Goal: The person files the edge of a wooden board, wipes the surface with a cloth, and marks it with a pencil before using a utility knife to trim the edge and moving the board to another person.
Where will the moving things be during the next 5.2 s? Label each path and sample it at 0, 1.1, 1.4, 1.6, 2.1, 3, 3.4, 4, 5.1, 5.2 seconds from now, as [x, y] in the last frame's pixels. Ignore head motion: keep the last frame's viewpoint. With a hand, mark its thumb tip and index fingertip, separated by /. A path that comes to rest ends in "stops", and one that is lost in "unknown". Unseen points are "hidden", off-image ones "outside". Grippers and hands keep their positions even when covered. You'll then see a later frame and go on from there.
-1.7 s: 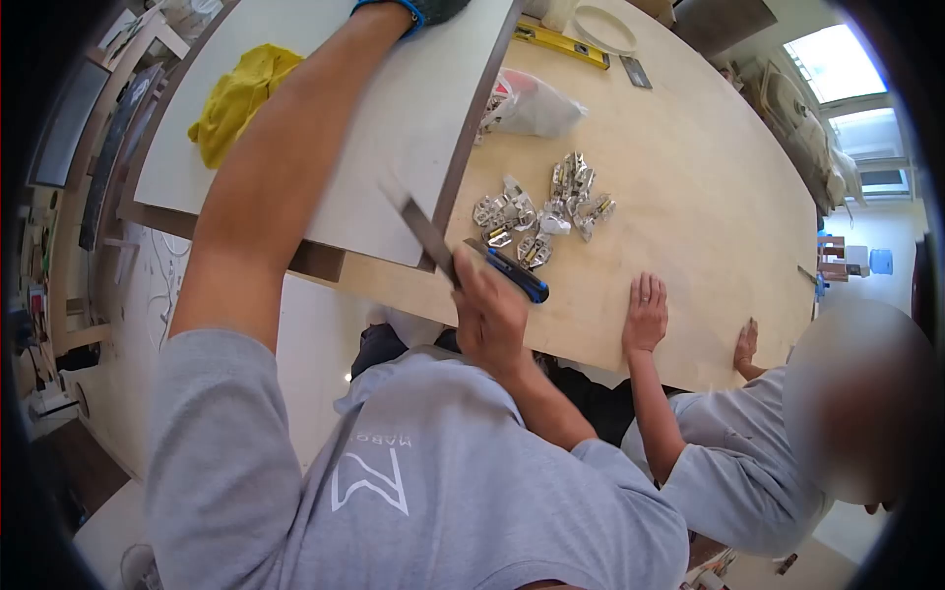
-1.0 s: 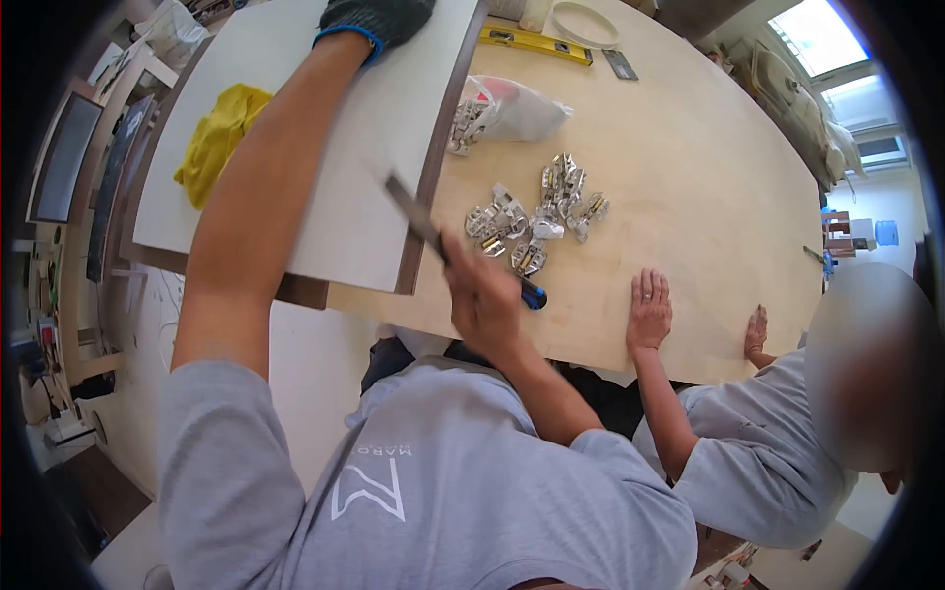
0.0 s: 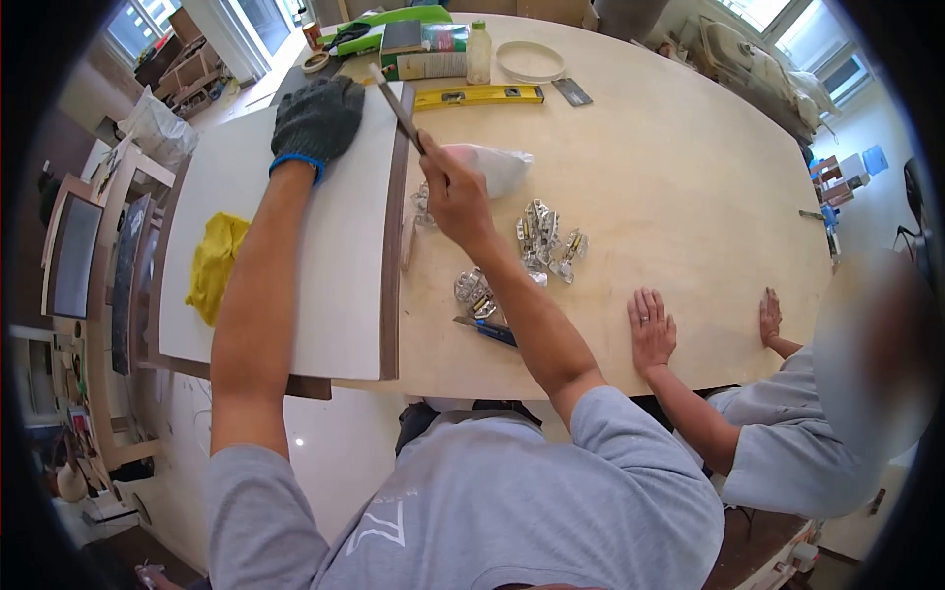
flat metal file with white handle: [408, 125] [414, 90] [406, 255] [396, 204] [401, 373] [390, 374] [376, 359] [376, 342] hidden hidden
white board with brown wooden edge: [295, 236] [295, 236] [295, 236] [295, 236] [295, 236] [295, 236] [295, 236] [295, 236] [293, 247] [284, 252]
right hand: [426, 165]/[425, 136] [428, 114]/[429, 91] [436, 291]/[432, 253] [427, 246]/[424, 209] [440, 396]/[431, 365] [433, 404]/[423, 372] [427, 396]/[415, 362] [428, 377]/[411, 345] [407, 336]/[378, 324] [395, 337]/[370, 329]

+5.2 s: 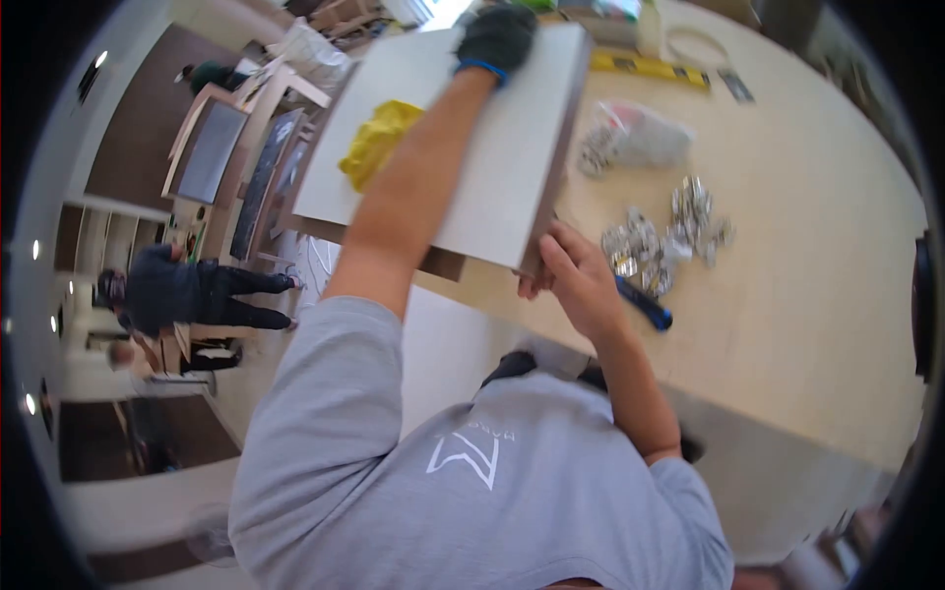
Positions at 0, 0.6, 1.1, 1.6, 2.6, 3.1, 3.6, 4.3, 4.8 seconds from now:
white board with brown wooden edge: [450, 145] [433, 130] [441, 145] [448, 139] [444, 130] [391, 141] [391, 141] [490, 103] [498, 115]
yellow cloth: [378, 142] [378, 142] [378, 142] [365, 179] [391, 265] [462, 185] [530, 234] [527, 182] [583, 34]
yellow pencil: hidden [547, 30] [442, 15] [338, 124] [341, 235] [388, 106] [479, 47] stops
left hand: [538, 18]/[524, 17] [529, 34]/[525, 36] [440, 27]/[423, 16] [363, 137]/[344, 144] [366, 238]/[359, 220] [439, 153]/[458, 128] [474, 52]/[463, 48] [480, 57]/[471, 43] [480, 52]/[474, 41]
right hand: [544, 237]/[519, 229] [513, 196]/[507, 184] [522, 192]/[506, 181] [544, 165]/[538, 148] [494, 184]/[492, 169] [465, 258]/[438, 178] [529, 276]/[529, 254] [546, 206]/[552, 196] [597, 37]/[606, 45]

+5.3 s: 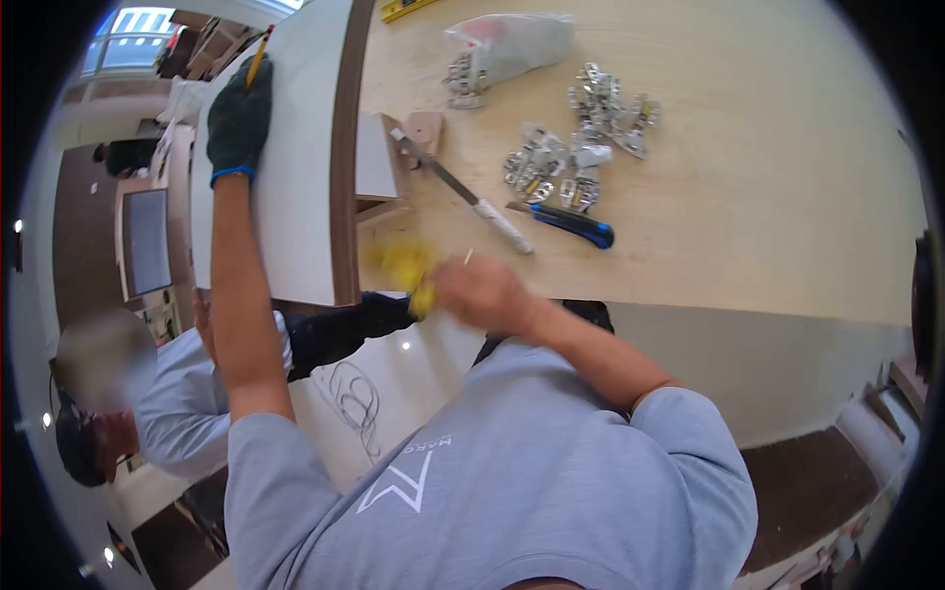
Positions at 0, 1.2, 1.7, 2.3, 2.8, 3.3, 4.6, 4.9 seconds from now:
white board with brown wooden edge: [283, 155] [267, 180] [270, 119] [282, 147] [293, 145] [186, 228] [285, 150] [286, 148]
yellow cloth: [402, 268] [488, 157] stops
yellow pencil: [257, 59] [256, 56] [251, 59] [246, 61] [254, 66] [482, 76] outside [438, 2]
left hand: [266, 64]/[260, 59] [255, 65]/[255, 66] [253, 54]/[243, 44] [260, 65]/[250, 58] [265, 64]/[263, 62] [485, 217]/[499, 138] [305, 6]/[306, 6] [305, 16]/[307, 4]
right hand: [441, 295]/[431, 284] [598, 415]/[597, 411] [593, 395]/[589, 397] [599, 369]/[603, 370] [585, 378]/[592, 371] [395, 299]/[374, 267] outside outside

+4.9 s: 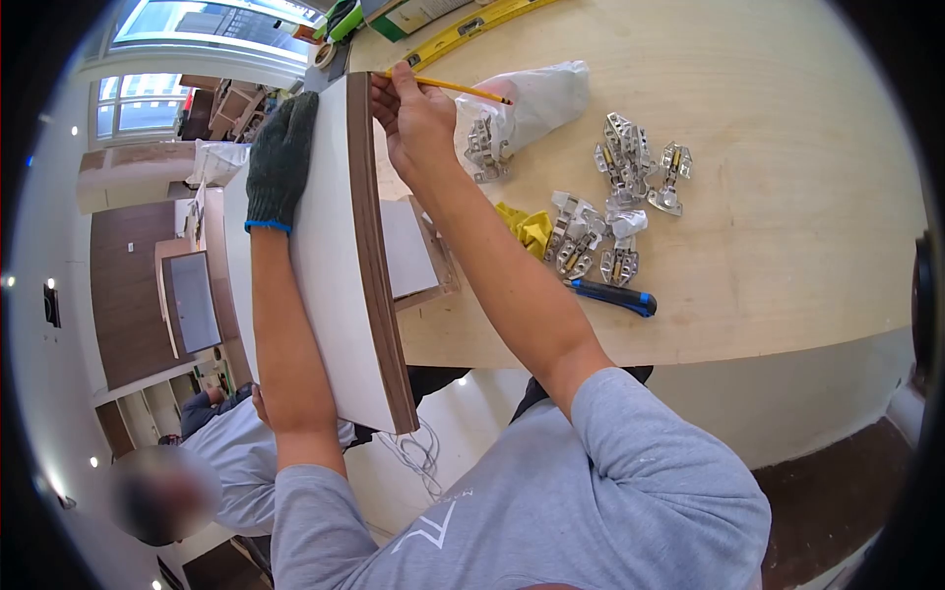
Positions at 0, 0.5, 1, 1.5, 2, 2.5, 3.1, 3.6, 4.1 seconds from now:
yellow pencil: [443, 86] [441, 87] [444, 93] [450, 109] [454, 138] [459, 184] [467, 257] [472, 309] [479, 351]
left hand: [309, 115]/[308, 98] [308, 115]/[308, 95] [308, 102]/[307, 95] [308, 95]/[308, 92] [307, 94]/[306, 90] [303, 93]/[307, 91] [315, 93]/[304, 95] [310, 87]/[305, 95] [309, 79]/[298, 87]
right hand: [403, 61]/[389, 71] [398, 62]/[387, 70] [403, 66]/[389, 75] [402, 84]/[391, 93] [402, 117]/[393, 123] [408, 167]/[397, 172] [416, 249]/[410, 244] [424, 304]/[415, 300] [430, 352]/[424, 341]

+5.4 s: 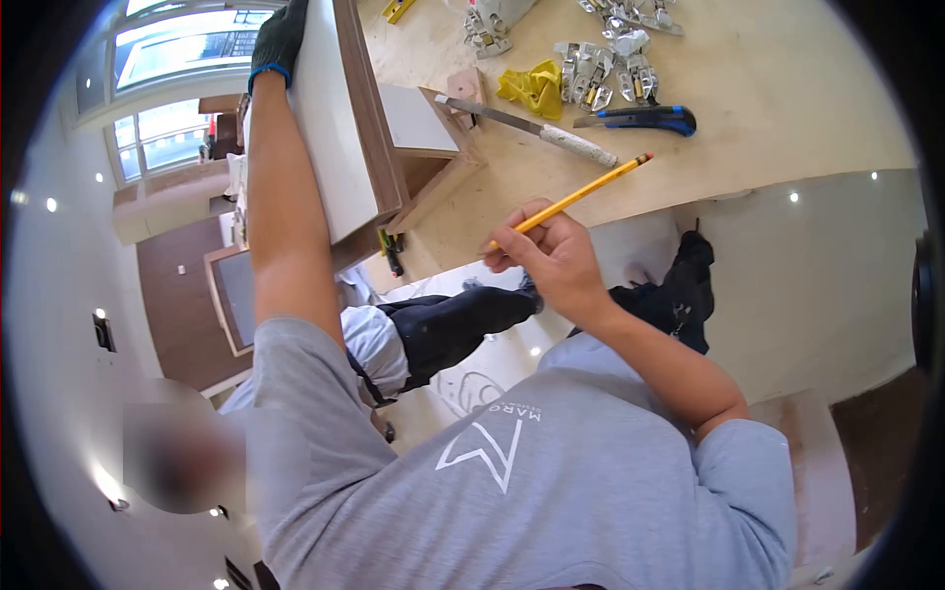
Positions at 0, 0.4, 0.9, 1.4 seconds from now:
white board with brown wooden edge: [325, 118] [289, 132] [307, 121] [239, 148]
yellow pencil: [570, 201] [549, 186] [520, 149] hidden
left hand: outside/[300, 7] outside/[297, 16] outside [170, 10]/outside
right hand: [501, 230]/[501, 233] [538, 242]/[539, 213] [525, 224]/[522, 189] [318, 16]/outside

